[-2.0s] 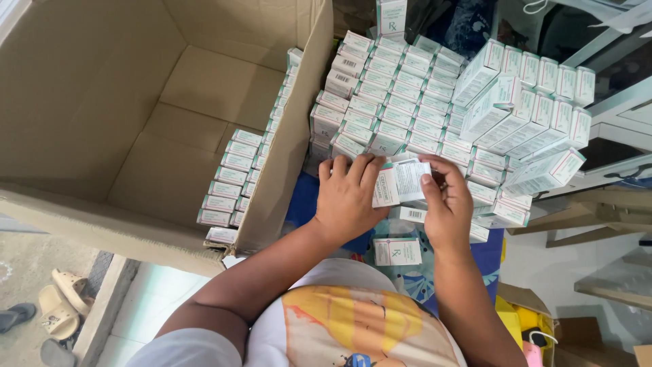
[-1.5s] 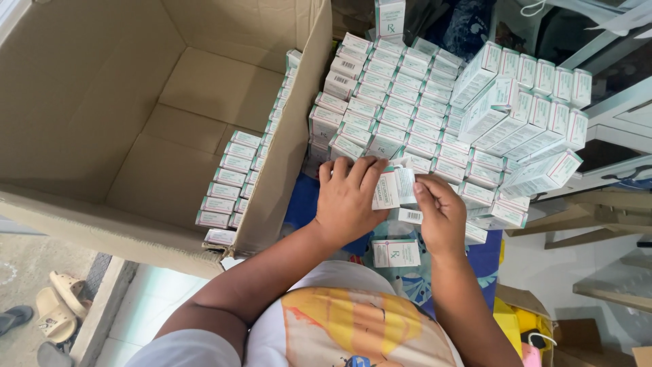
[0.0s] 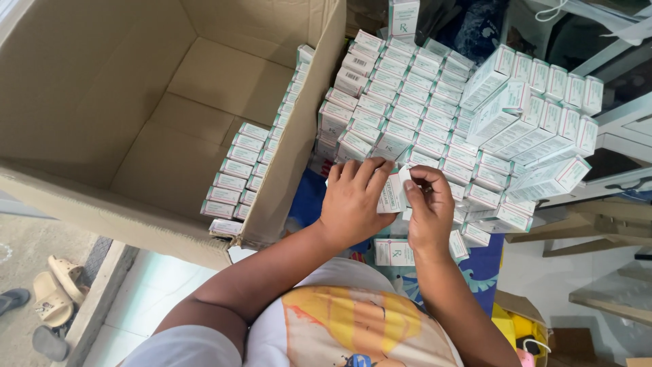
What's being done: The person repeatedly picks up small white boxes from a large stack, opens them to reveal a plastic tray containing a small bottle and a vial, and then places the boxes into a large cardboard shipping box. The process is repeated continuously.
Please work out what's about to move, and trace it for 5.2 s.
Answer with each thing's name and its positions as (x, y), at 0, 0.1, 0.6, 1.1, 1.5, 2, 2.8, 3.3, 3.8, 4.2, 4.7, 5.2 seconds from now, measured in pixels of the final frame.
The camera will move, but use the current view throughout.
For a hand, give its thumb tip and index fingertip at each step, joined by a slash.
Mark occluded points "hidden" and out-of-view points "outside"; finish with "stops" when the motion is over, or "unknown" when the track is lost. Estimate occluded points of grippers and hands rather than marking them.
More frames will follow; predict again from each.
small white medicine box: (387, 193) (385, 192) (378, 185) (367, 172) (290, 87) (255, 80) (261, 99) (265, 115) stops
small white medicine box: (424, 161) (424, 161) (424, 161) hidden hidden hidden hidden (418, 170) (411, 173) (399, 191) (395, 193) (389, 193)
left hand: (392, 212)/(392, 162) (390, 213)/(389, 161) (387, 204)/(374, 154) (371, 190)/(355, 139) (300, 114)/(265, 42) (249, 62)/(246, 62) (254, 63)/(252, 51) (397, 179)/(412, 152) (403, 182)/(407, 152) (400, 209)/(410, 157) (401, 213)/(408, 160) (387, 207)/(403, 163)
right hand: (409, 184)/(414, 173) (407, 183)/(411, 172) (398, 184)/(396, 175) (375, 187)/(378, 169) (305, 101)/(304, 62) (259, 67)/(260, 55) (270, 73)/(248, 57) (412, 197)/(416, 172) (416, 185)/(430, 166) (417, 200)/(421, 179) (443, 191)/(452, 173) (400, 205)/(405, 199)

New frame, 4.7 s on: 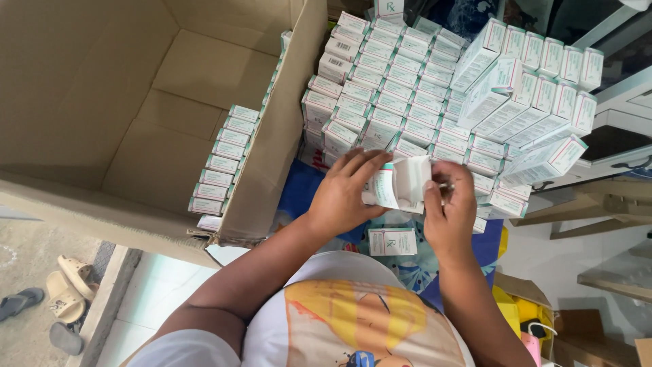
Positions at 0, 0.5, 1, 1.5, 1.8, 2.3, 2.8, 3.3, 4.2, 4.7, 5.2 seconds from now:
small white medicine box: (381, 188) (376, 187) (366, 181) (360, 178) (358, 182) (358, 183) (361, 186) (366, 183) (370, 178) (371, 181) (375, 186)
white plastic tray with vial and bottle: hidden hidden (419, 171) (429, 173) (414, 181) (410, 183) (393, 187) (395, 182) hidden hidden hidden
left hand: (386, 208)/(390, 154) (373, 203)/(386, 157) (371, 197)/(367, 150) (366, 198)/(360, 149) (364, 201)/(359, 154) (368, 203)/(362, 154) (364, 202)/(366, 160) (368, 202)/(369, 155) (376, 197)/(370, 150) (376, 200)/(369, 152) (375, 205)/(372, 158)
right hand: (429, 184)/(438, 165) (388, 199)/(393, 192) (452, 173)/(443, 175) (459, 179)/(456, 172) (443, 183)/(441, 177) (426, 188)/(435, 187) (389, 191)/(398, 195) (403, 185)/(399, 186) (391, 197)/(387, 169) (432, 180)/(432, 166) (395, 184)/(398, 169)

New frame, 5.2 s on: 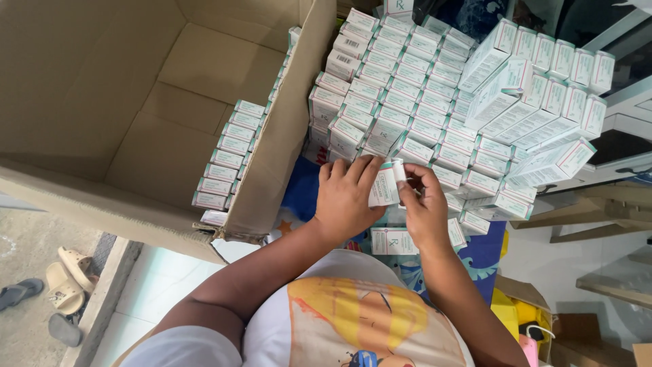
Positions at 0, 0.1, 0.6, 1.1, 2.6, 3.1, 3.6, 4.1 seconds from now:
small white medicine box: (380, 186) (382, 186) (379, 178) (373, 175) (272, 90) (260, 94) stops
left hand: (379, 204)/(379, 157) (382, 204)/(379, 157) (386, 196)/(370, 145) (381, 192)/(370, 147) (271, 89)/(274, 76) (266, 61)/(262, 40) (394, 156)/(404, 149) (407, 174)/(397, 127)
right hand: (400, 184)/(403, 169) (401, 182)/(403, 167) (382, 187)/(382, 156) (377, 177)/(375, 160) (286, 90)/(284, 83) (277, 65)/(278, 64) (418, 162)/(422, 144) (404, 157)/(417, 136)

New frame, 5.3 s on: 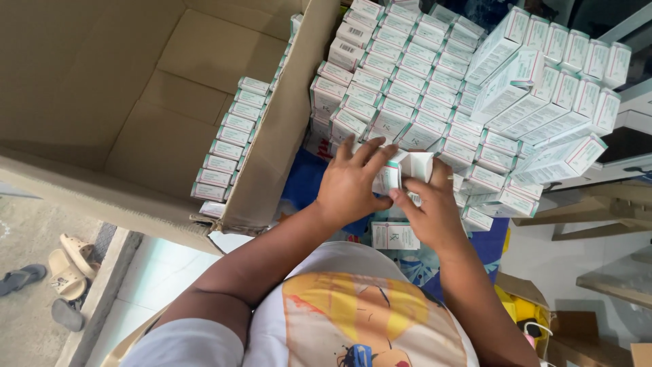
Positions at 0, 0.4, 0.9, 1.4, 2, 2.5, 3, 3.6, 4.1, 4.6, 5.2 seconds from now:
small white medicine box: (385, 176) (380, 177) (370, 176) (364, 175) (366, 178) (368, 181) (374, 181) (376, 173) (388, 184) stops
white plastic tray with vial and bottle: hidden (419, 172) (433, 162) (419, 169) (428, 175) (400, 182) (391, 179) hidden hidden hidden hidden
left hand: (391, 198)/(396, 146) (389, 198)/(378, 150) (381, 198)/(366, 152) (374, 197)/(359, 154) (374, 197)/(365, 148) (377, 200)/(367, 150) (382, 197)/(370, 150) (381, 195)/(364, 150) (396, 205)/(381, 149) (394, 207)/(386, 147) (386, 208)/(381, 150)
right hand: (397, 193)/(401, 185) (439, 173)/(433, 171) (470, 164)/(460, 163) (455, 172)/(447, 167) (446, 183)/(459, 179) (404, 187)/(414, 186) (400, 184)/(404, 178) (382, 195)/(376, 179) (409, 190)/(433, 153) (402, 184)/(397, 161) (398, 181)/(396, 161)

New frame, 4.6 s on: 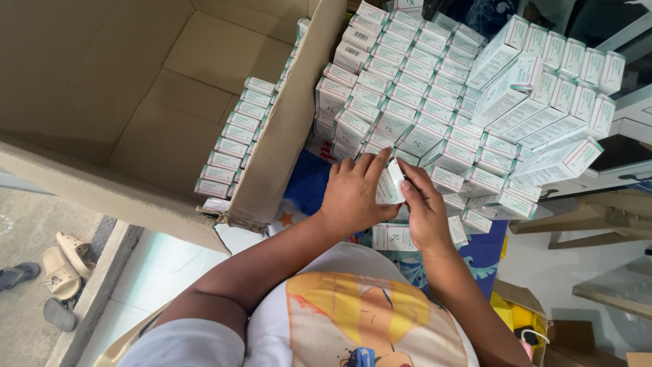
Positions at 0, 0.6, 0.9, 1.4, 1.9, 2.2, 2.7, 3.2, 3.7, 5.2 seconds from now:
small white medicine box: (387, 185) (386, 184) (381, 177) (329, 128) (225, 20) (264, 63) (265, 67) (265, 73) stops
small white medicine box: hidden hidden hidden hidden hidden hidden hidden hidden (415, 145) (382, 174)
left hand: (393, 206)/(387, 147) (386, 208)/(382, 151) (387, 200)/(374, 138) (354, 149)/(309, 78) (235, 10)/outside (267, 66)/(266, 48) (273, 69)/(273, 42) (406, 131)/(412, 119) (402, 145)/(413, 133) (382, 189)/(394, 141)
right hand: (402, 184)/(397, 162) (397, 181)/(396, 162) (396, 180)/(389, 158) (348, 132)/(347, 109) outside (277, 55)/(273, 44) (276, 64)/(278, 61) (425, 136)/(424, 118) (425, 150)/(426, 137) (406, 187)/(402, 173)

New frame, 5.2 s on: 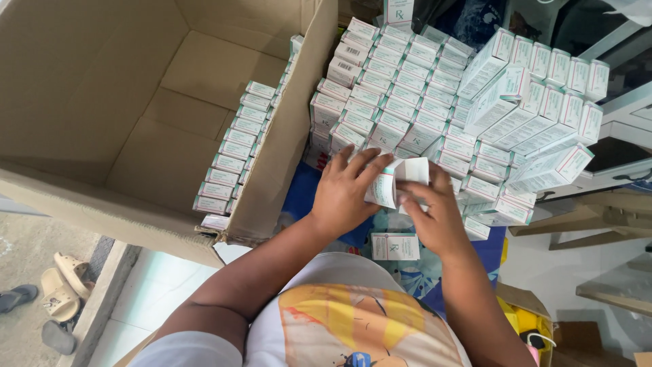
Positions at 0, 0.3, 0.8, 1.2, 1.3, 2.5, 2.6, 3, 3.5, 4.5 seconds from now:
small white medicine box: (380, 187) (379, 187) (372, 182) (371, 182) (371, 183) (367, 182) (367, 182) (357, 178) (362, 180) (369, 180)
white plastic tray with vial and bottle: hidden hidden (419, 173) (425, 169) (425, 170) (391, 174) (393, 175) (424, 170) (420, 172) (407, 174)
folded paper leaflet: hidden hidden (402, 177) (403, 178) (403, 179) (414, 176) (416, 173) (472, 165) (470, 166) (442, 171)
left hand: (380, 202)/(391, 155) (376, 203)/(391, 158) (377, 204)/(373, 151) (373, 202)/(371, 155) (373, 203)/(371, 155) (368, 199)/(366, 154) (366, 201)/(366, 155) (355, 202)/(354, 155) (364, 205)/(359, 152) (373, 200)/(366, 152)
right hand: (404, 199)/(399, 185) (399, 196)/(394, 190) (439, 177)/(433, 173) (425, 182)/(424, 173) (408, 186)/(419, 174) (396, 189)/(406, 187) (401, 185)/(410, 186) (458, 172)/(463, 176) (453, 173)/(462, 179) (429, 179)/(436, 186)

